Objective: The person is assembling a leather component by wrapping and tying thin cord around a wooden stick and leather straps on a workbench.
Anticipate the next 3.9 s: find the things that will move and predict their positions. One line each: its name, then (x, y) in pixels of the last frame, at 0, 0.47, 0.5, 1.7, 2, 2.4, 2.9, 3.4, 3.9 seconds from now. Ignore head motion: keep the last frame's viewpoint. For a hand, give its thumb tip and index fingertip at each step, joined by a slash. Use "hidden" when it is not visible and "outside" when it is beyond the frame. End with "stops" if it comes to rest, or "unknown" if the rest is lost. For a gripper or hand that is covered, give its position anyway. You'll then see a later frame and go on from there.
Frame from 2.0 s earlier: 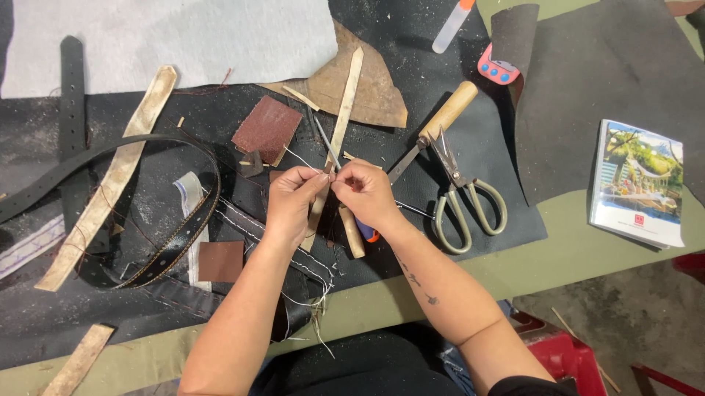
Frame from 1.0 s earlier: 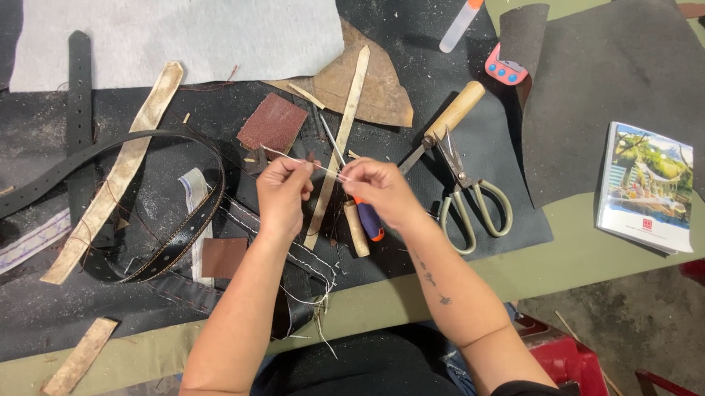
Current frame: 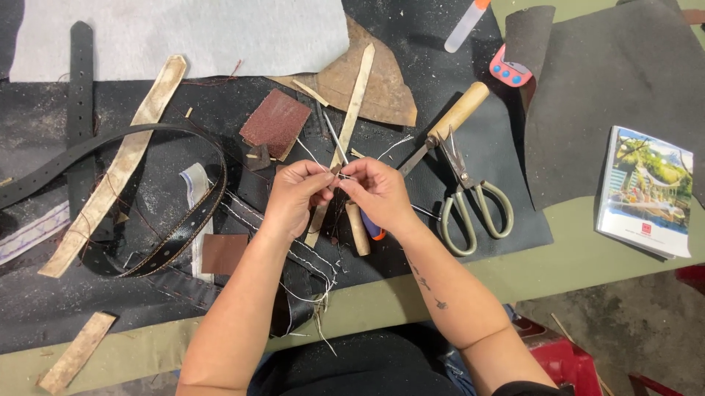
small brown leather loop: (335, 173) (337, 188) (337, 188) (342, 191) (341, 185) (336, 172) (347, 188) (353, 195) (346, 177)
white thread with needle: (347, 176) (334, 179) (334, 179) (358, 189) (355, 186) (348, 172) (356, 180) (371, 175) (356, 158)
left hand: (333, 176)/(330, 173) (341, 189)/(338, 186) (342, 189)/(339, 186) (342, 189)/(345, 182) (340, 183)/(341, 178) (330, 175)/(333, 173) (344, 189)/(347, 183) (351, 199)/(356, 196) (340, 179)/(341, 177)
right hand: (340, 182)/(343, 170) (341, 188)/(337, 177) (341, 188)/(336, 177) (347, 186)/(346, 179) (345, 182)/(345, 178) (361, 177)/(360, 173) (360, 176)/(358, 173) (355, 181)/(353, 146) (368, 168)/(372, 172)

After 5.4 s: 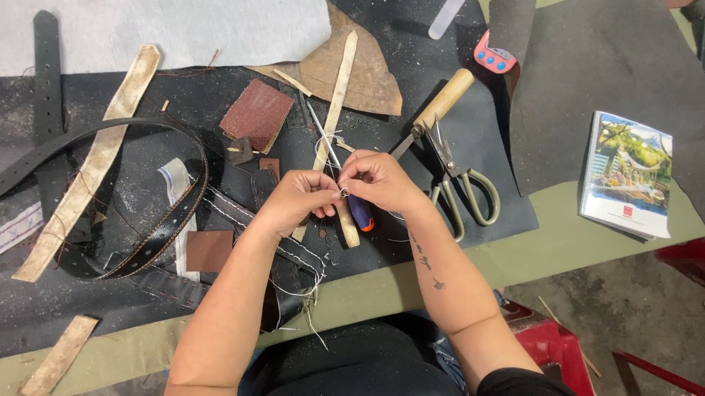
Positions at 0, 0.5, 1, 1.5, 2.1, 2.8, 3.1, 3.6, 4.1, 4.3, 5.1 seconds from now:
small brown leather loop: (342, 192) (337, 180) (313, 158) (315, 156) (324, 159) (324, 161) (321, 159) (328, 167) (327, 176) (338, 179) (340, 179)
white thread with needle: (334, 160) (341, 172) (355, 160) (359, 140) (355, 140) (355, 143) (354, 144) (342, 164) (343, 166) (345, 158) (334, 167)
left hand: (341, 197)/(341, 193) (332, 182)/(331, 180) (305, 158)/(307, 158) (307, 156)/(307, 156) (319, 161)/(319, 160) (319, 163)/(320, 163) (315, 160)/(314, 161) (325, 167)/(323, 167) (330, 173)/(331, 170) (334, 182)/(338, 179) (339, 184)/(341, 182)
right hand: (340, 186)/(340, 186) (351, 158)/(346, 161) (386, 164)/(388, 150) (359, 151)/(358, 151) (340, 155)/(338, 151) (347, 154)/(344, 154) (342, 157)/(336, 164) (347, 156)/(343, 156) (328, 178)/(327, 174) (342, 168)/(341, 167) (336, 168)/(337, 165)

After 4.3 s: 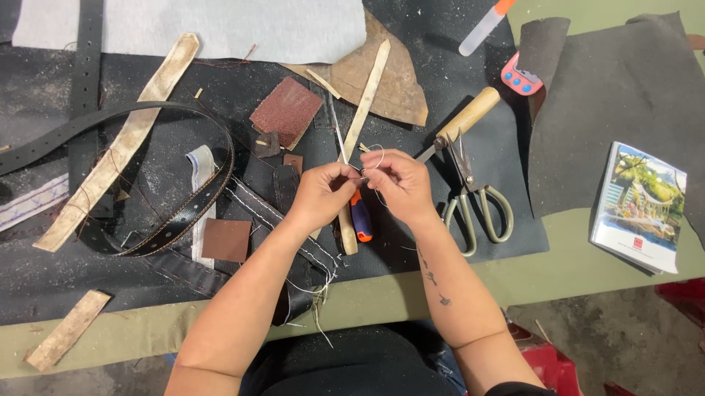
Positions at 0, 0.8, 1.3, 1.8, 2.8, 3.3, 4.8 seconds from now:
white thread with needle: (370, 161) (357, 169) (354, 168) (341, 158) (343, 158) (360, 168) (356, 172)
left hand: (355, 183)/(360, 180) (360, 186)/(361, 184) (360, 195)/(363, 190) (351, 170)/(351, 174) (354, 169)/(353, 174) (352, 169)/(352, 174) (355, 182)/(359, 176)
right hand: (367, 170)/(366, 169) (360, 170)/(361, 167) (357, 173)/(357, 170) (355, 180)/(356, 171) (356, 177)/(356, 172) (366, 171)/(359, 165) (355, 180)/(357, 175)

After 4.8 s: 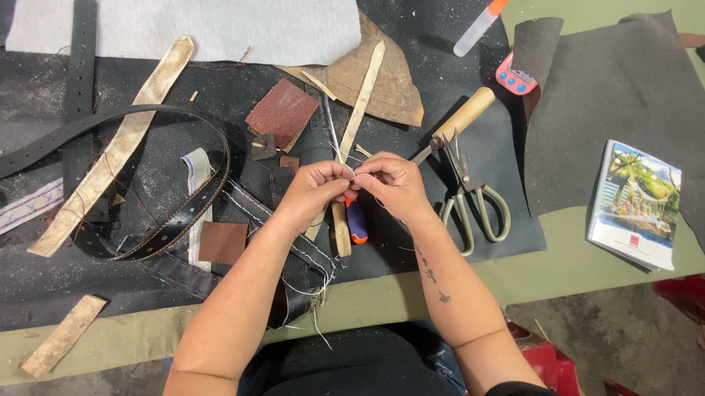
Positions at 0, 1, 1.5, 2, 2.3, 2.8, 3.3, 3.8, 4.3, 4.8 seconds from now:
small brown leather loop: (352, 180) (352, 166) (361, 184) (339, 166) (345, 167) (358, 174) (351, 172) (348, 176) (345, 181) (344, 180)
white thread with needle: (352, 173) (352, 161) (355, 165) (427, 112) (432, 109) stops
left hand: (351, 182)/(355, 177) (345, 172)/(346, 154) (362, 192)/(359, 180) (337, 166)/(334, 150) (334, 165)/(331, 156) (355, 184)/(356, 173) (364, 197)/(362, 193) (347, 178)/(349, 179) (343, 183)/(346, 183) (342, 181)/(348, 181)
right hand: (351, 180)/(353, 175) (357, 172)/(358, 166) (358, 170)/(354, 168) (434, 130)/(461, 109) (353, 169)/(350, 176) (364, 165)/(357, 157) (354, 171)/(350, 164) (360, 166)/(353, 166) (356, 173)/(345, 177) (356, 172)/(345, 178)

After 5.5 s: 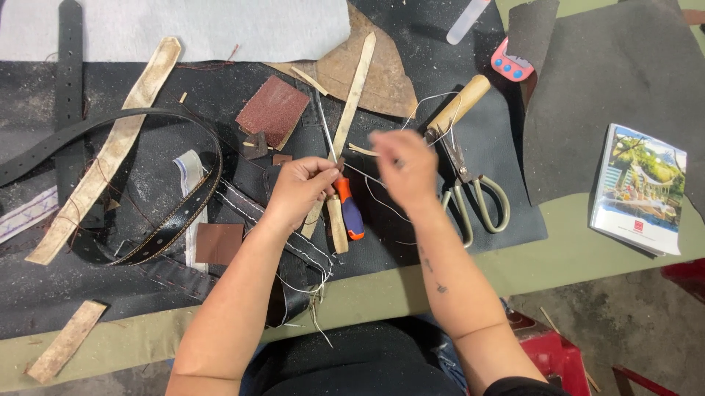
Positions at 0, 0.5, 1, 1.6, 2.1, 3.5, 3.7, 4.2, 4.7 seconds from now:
small brown leather loop: (338, 165) (335, 155) (327, 151) (331, 148) (325, 146) (334, 145) stops
white thread with needle: (425, 100) (420, 105) (419, 97) (414, 103) (402, 86) hidden hidden hidden hidden
wooden-handled knife: (448, 114) (448, 114) (448, 114) (423, 164) (438, 117) stops
left hand: (338, 173)/(340, 169) (332, 165)/(336, 160) (323, 159)/(326, 158) (328, 158)/(329, 153) (321, 155)/(322, 151) (323, 159)/(329, 150) (324, 159)/(331, 152) (328, 155)/(331, 149) (331, 158)/(335, 152)
right hand: (378, 146)/(369, 141) (398, 133)/(407, 121) (376, 124)/(381, 114) (427, 79)/(425, 74) (413, 82)/(416, 85) (333, 154)/(333, 153) (332, 154)/(332, 151) (351, 139)/(347, 137) (352, 140)/(347, 138)

